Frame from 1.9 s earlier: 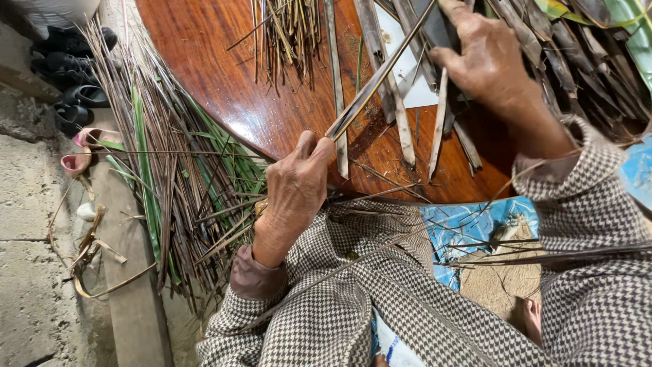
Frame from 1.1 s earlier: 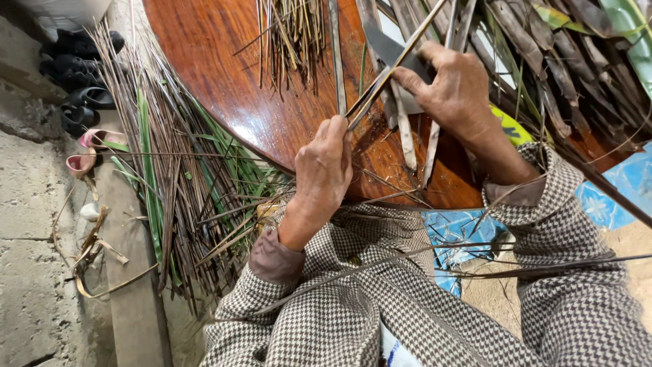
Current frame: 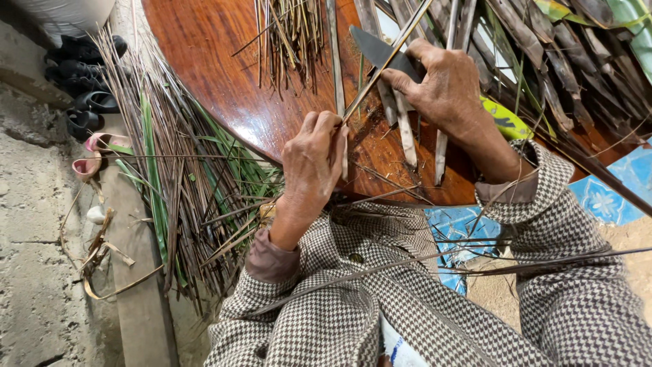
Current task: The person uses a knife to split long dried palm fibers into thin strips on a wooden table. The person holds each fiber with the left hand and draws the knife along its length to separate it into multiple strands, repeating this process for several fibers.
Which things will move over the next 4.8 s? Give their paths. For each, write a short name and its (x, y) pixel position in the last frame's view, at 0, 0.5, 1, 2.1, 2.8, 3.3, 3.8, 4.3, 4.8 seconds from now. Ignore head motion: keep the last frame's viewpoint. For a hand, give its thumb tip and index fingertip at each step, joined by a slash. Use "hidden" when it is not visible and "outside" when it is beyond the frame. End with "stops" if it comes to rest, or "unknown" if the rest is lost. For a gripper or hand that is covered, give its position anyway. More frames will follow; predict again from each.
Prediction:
knife with lime-green handle: (433, 84) (430, 88) (427, 103) (431, 100) (409, 118) (418, 101) (418, 112) (427, 112) (425, 120)
long dried palm fiber: (389, 61) (385, 66) (390, 65) (393, 63) (381, 81) (374, 73) (380, 67) (383, 67) (365, 66)
left hand: (344, 127)/(338, 129) (341, 128)/(335, 139) (347, 123)/(341, 134) (335, 113)/(343, 121) (383, 74)/(389, 74) (382, 36)/(386, 43) (385, 34)/(389, 41) (381, 33)/(385, 39) (361, 31)/(366, 35)
right hand: (381, 73)/(408, 64) (378, 77)/(401, 70) (372, 97)/(399, 80) (374, 97)/(396, 84) (364, 135)/(370, 105) (349, 157)/(390, 83) (355, 141)/(384, 104) (369, 146)/(400, 112) (366, 171)/(393, 142)

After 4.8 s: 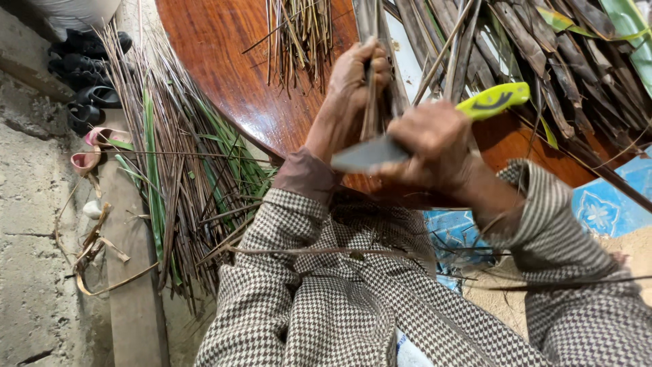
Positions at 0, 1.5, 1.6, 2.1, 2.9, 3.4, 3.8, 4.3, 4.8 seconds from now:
knife with lime-green handle: (433, 125) (467, 85) (445, 97) (418, 126) (409, 141) (407, 146) (407, 144) (404, 146) (425, 123)
long dried palm fiber: (373, 71) (397, 59) (395, 59) (399, 52) (392, 64) (388, 67) (395, 66) (394, 71) (400, 73)
left hand: (370, 38)/(374, 42) (386, 104)/(366, 93) (369, 99)/(362, 95) (347, 95)/(352, 93) (365, 87)/(382, 78) (365, 85)/(371, 93) (372, 103)/(385, 85) (356, 109)/(370, 106) (342, 130)/(338, 143)
right hand: (373, 173)/(400, 146) (469, 33)/outside (445, 51)/(431, 33) (402, 85)/(394, 65) (386, 104)/(371, 82) (381, 111)/(363, 84) (379, 108)/(368, 87) (379, 111)/(365, 97) (406, 86)/(395, 75)

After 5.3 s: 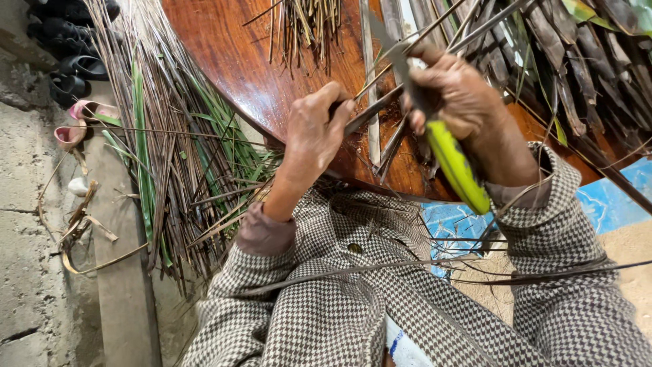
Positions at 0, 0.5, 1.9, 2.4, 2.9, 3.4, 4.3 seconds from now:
knife with lime-green handle: (428, 114) (406, 140) (404, 139) (403, 136) (400, 139) (464, 85) (402, 135)
long dried palm fiber: (402, 53) (383, 58) (373, 57) (380, 67) (383, 67) (381, 48) (386, 60)
left hand: (351, 101)/(347, 109) (348, 85)/(346, 87) (349, 82)/(354, 88) (366, 92)/(368, 102) (357, 99)/(359, 105) (334, 109)/(335, 115) (368, 84)/(378, 74)
right hand: (411, 68)/(402, 54) (382, 102)/(366, 81) (384, 104)/(363, 74) (383, 99)/(375, 86) (378, 103)/(367, 89) (461, 30)/(454, 15) (375, 117)/(360, 70)

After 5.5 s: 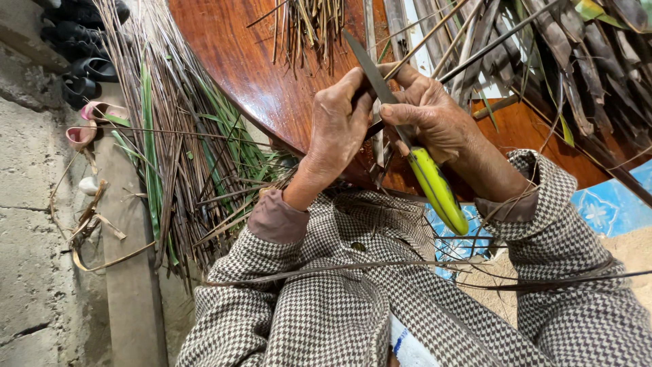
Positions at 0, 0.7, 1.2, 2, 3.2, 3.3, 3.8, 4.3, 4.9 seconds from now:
knife with lime-green handle: (407, 138) (407, 139) (430, 120) (419, 121) (410, 123) (411, 123) (420, 131) (430, 151) (440, 141)
long dried palm fiber: (397, 67) (390, 68) (398, 64) (397, 56) (390, 40) (391, 39) (370, 31) (373, 36) (370, 38)
left hand: (374, 89)/(388, 68) (366, 92)/(379, 76) (352, 114)/(347, 126) (348, 89)/(345, 93) (357, 68)/(362, 55) (367, 72)/(365, 55) (350, 63)/(346, 59) (350, 69)/(347, 61) (351, 71)/(344, 63)
right hand: (382, 114)/(370, 74) (379, 122)/(362, 80) (404, 88)/(403, 59) (395, 90)/(394, 56) (388, 87)/(378, 57) (388, 88)/(378, 58) (404, 96)/(387, 69) (414, 113)/(406, 83) (420, 100)/(414, 72)

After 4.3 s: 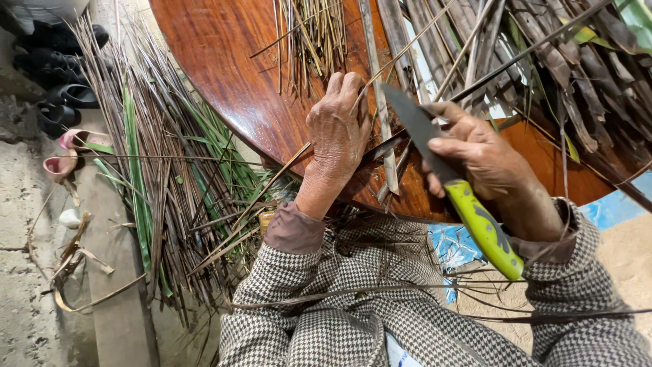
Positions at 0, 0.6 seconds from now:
knife with lime-green handle: (452, 179) (460, 169)
right hand: (434, 143)/(422, 113) (439, 130)/(429, 101)

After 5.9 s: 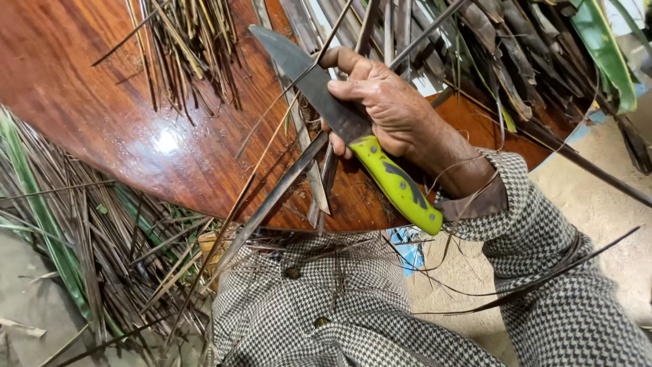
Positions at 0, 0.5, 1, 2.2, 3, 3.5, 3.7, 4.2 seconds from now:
knife with lime-green handle: (354, 133) (356, 132) (356, 139) (371, 122) (354, 150) (352, 155) (360, 137) (345, 170)
long dried palm fiber: (301, 92) (299, 93) (293, 92) (303, 95) (302, 78) (289, 87) (295, 90) (284, 94)
right hand: (325, 85)/(317, 69) (327, 86)/(317, 72) (323, 88)/(314, 77) (337, 73)/(322, 60) (318, 104)/(302, 85) (313, 110)/(292, 89) (328, 88)/(314, 65) (312, 128)/(283, 103)

